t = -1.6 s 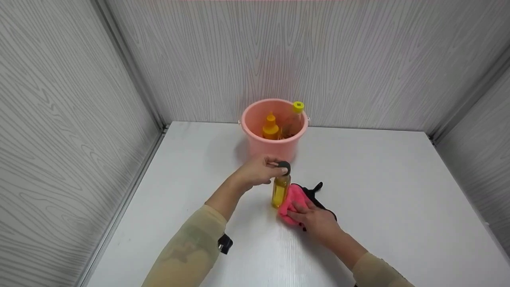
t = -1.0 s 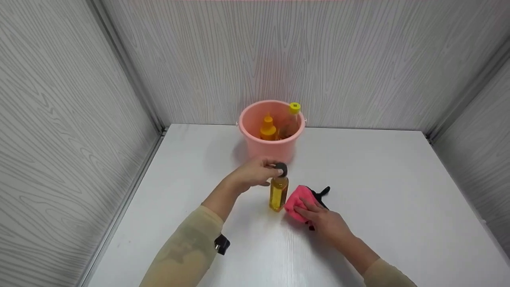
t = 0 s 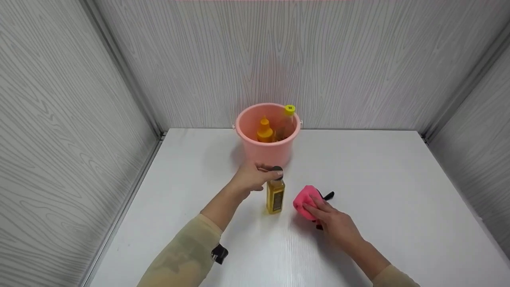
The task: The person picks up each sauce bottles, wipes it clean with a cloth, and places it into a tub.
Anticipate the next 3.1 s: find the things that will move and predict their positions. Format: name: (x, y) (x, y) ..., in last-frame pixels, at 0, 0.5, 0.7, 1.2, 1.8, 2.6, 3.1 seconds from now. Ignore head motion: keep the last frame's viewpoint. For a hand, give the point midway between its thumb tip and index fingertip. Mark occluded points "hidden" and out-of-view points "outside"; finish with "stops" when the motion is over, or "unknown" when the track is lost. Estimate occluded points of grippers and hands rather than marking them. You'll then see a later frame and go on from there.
pink cloth with black trim: (309, 203) (308, 201) (307, 198) (301, 187) (289, 182) (287, 184) (288, 187)
right hand: (306, 209) (306, 207) (307, 204) (300, 195) (289, 191) (287, 194) (287, 196)

